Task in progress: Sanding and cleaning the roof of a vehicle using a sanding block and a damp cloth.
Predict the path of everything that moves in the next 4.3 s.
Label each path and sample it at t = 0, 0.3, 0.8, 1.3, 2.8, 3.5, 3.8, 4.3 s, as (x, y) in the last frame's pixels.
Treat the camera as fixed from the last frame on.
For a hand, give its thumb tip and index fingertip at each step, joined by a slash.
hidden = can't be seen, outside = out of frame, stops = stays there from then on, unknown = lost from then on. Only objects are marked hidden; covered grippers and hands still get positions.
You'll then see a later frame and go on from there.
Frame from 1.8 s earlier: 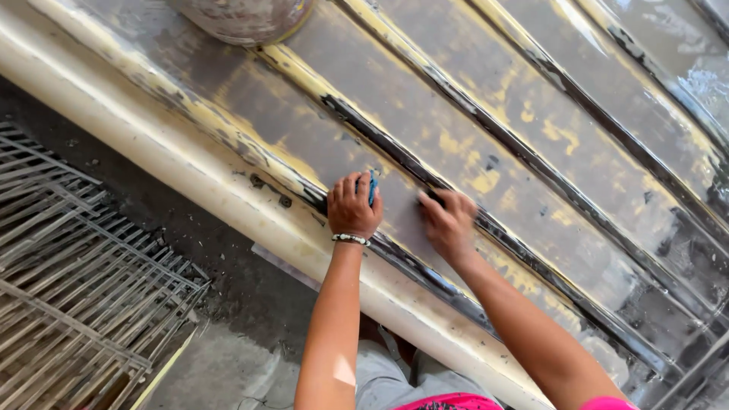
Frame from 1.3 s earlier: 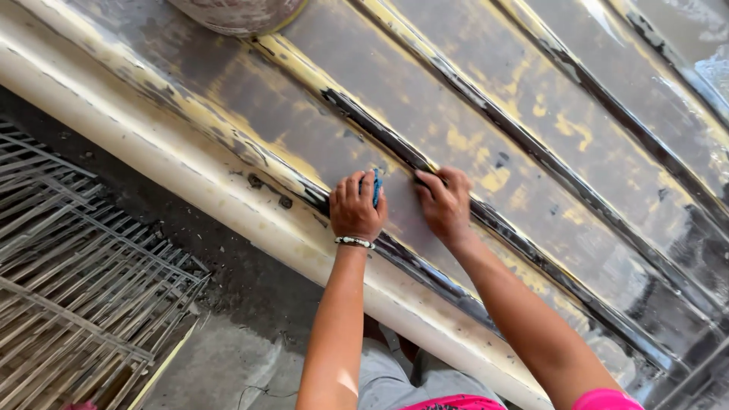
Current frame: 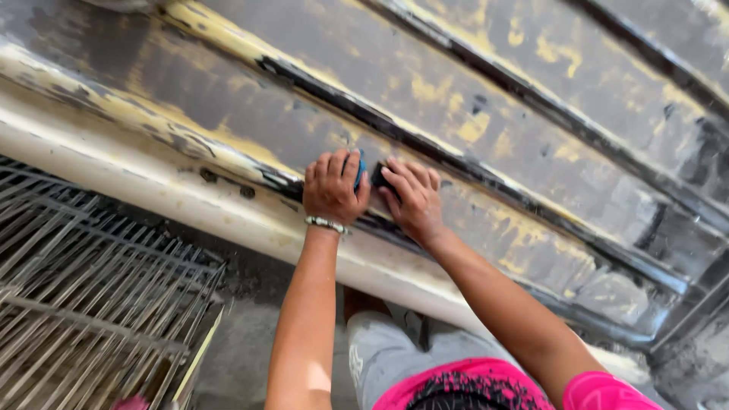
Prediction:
blue cloth: (359, 173) (358, 164) (356, 160) (353, 165) (342, 162) (354, 165) (354, 162) (363, 166)
black sanding block: (382, 177) (405, 218) (384, 179) (396, 157) (348, 133) (422, 192) (390, 170) (411, 187)
left hand: (362, 169)/(354, 145) (363, 167)/(354, 144) (360, 163)/(350, 141) (357, 165)/(347, 146) (341, 157)/(331, 152) (355, 164)/(342, 154) (361, 170)/(351, 157) (367, 174)/(359, 161)
right hand: (383, 192)/(385, 171) (407, 233)/(406, 216) (386, 198)/(386, 181) (389, 178)/(392, 162) (351, 150)/(347, 130) (420, 207)/(421, 191) (392, 185)/(392, 168) (415, 203)/(413, 187)

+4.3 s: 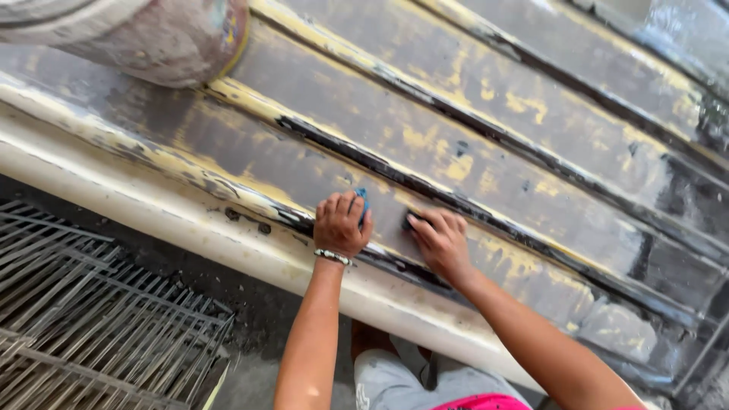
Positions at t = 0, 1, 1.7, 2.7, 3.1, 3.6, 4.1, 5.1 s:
blue cloth: (363, 203) (396, 228) (437, 247) (401, 259) (403, 246) (174, 10) (233, 27) (315, 51)
black sanding block: (410, 221) (469, 243) (459, 244) (345, 220) (399, 184) (365, 163) outside hidden
left hand: (368, 210)/(359, 198) (402, 233)/(394, 218) (437, 248)/(438, 227) (421, 248)/(419, 260) (420, 254)/(408, 240) (218, 21)/outside outside (326, 73)/(321, 33)
right hand: (414, 236)/(412, 221) (468, 257)/(467, 244) (466, 258)/(463, 246) (353, 217)/(346, 211) (398, 195)/(403, 179) (362, 176)/(361, 144) outside (355, 55)/(329, 45)

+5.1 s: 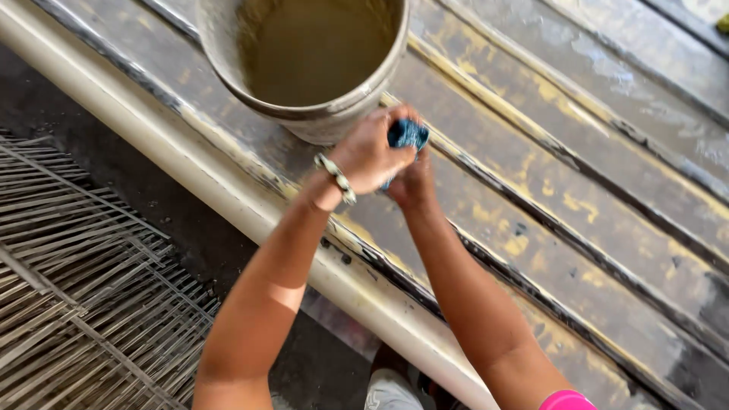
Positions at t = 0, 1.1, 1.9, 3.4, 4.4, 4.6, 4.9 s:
blue cloth: (407, 134) (359, 222) (519, 308) hidden (522, 331) (556, 359) outside
black sanding block: hidden (428, 217) (549, 263) (563, 330) (478, 310) (517, 344) (528, 357)
left hand: (412, 148)/(413, 125) (347, 214)/(343, 199) (514, 309)/(527, 284) (540, 343)/(553, 321) (486, 311)/(486, 314) (524, 346)/(523, 337) (535, 360)/(536, 349)
right hand: (418, 138)/(400, 129) (425, 219)/(431, 209) (550, 267)/(557, 256) (561, 333)/(573, 322) (502, 336)/(515, 317) (540, 363)/(557, 347) outside

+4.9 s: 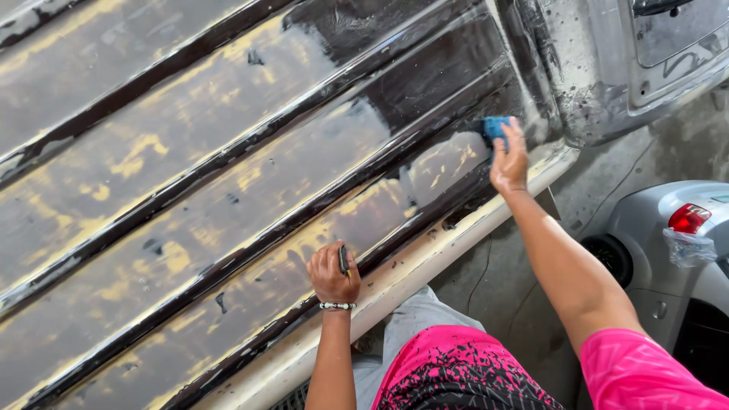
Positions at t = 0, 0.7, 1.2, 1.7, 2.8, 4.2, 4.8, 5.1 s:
blue cloth: (494, 130) (357, 217) (523, 104) (452, 165) (396, 176) (290, 209) outside outside
black sanding block: (343, 259) (342, 250) (407, 191) hidden (342, 206) (267, 234) outside hidden
left hand: (348, 251)/(340, 241) (346, 246)/(335, 237) (415, 190)/(412, 179) (399, 169)/(404, 161) (354, 206)/(341, 207) (277, 218)/(261, 215) outside outside
right hand: (490, 139)/(497, 121) (369, 225)/(358, 201) (534, 100)/(534, 80) (447, 156)/(437, 152) (384, 198)/(380, 168) (288, 212)/(289, 187) outside outside

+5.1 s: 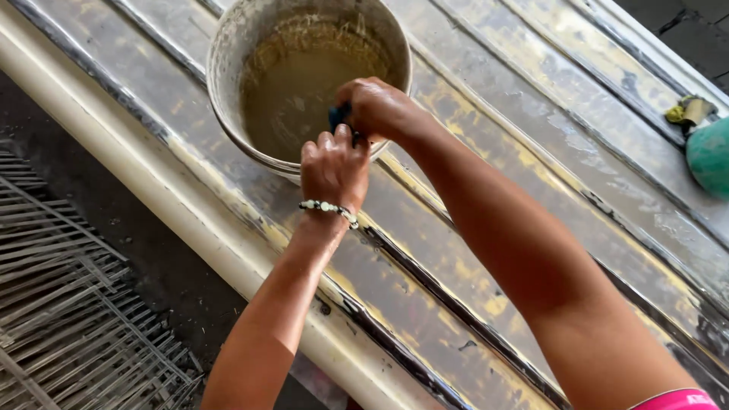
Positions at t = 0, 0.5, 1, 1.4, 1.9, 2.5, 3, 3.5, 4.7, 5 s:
blue cloth: (339, 116) (341, 117) (344, 117) (345, 117) (551, 244) (637, 401) outside outside (664, 386) (664, 386)
black sanding block: hidden hidden hidden hidden (453, 230) hidden hidden outside outside outside
left hand: (355, 153)/(354, 147) (346, 157)/(348, 146) (346, 152)/(348, 143) (366, 156)/(361, 145) (482, 225)/(474, 209) (611, 384)/(602, 382) outside outside (642, 395)/(661, 361) (637, 396)/(658, 363)
right hand: (349, 117)/(339, 102) (352, 124)/(350, 119) (341, 119)/(345, 120) (336, 95)/(344, 109) (626, 247)/(604, 227) outside outside outside outside outside

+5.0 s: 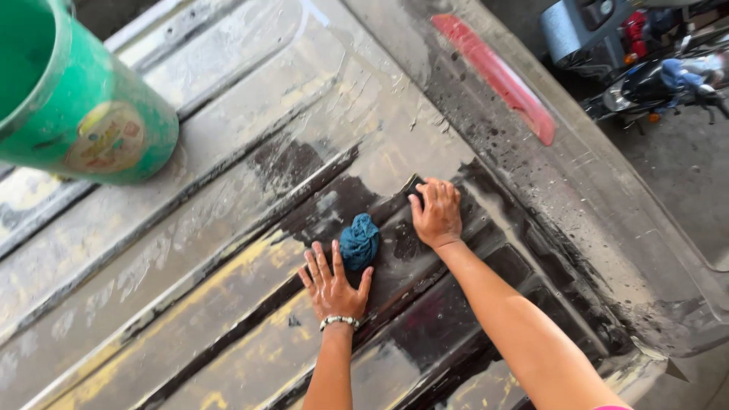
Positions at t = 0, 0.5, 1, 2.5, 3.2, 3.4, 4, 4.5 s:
blue cloth: (359, 241) (431, 192) (487, 169) (386, 227) stops
black sanding block: (415, 188) (431, 173) (430, 176) (451, 184) (456, 135) (449, 155) (433, 118) (384, 182)
left hand: (370, 266)/(330, 236) (434, 201)/(426, 177) (502, 178)/(491, 161) (396, 234)/(367, 202) (397, 236)/(369, 205) (397, 232)/(368, 202) stops
right hand: (411, 196)/(419, 186) (435, 195)/(442, 176) (422, 190)/(430, 173) (452, 190)/(451, 180) (454, 145)/(453, 137) (453, 163)/(453, 155) (434, 124)/(434, 121) (386, 195)/(380, 185)

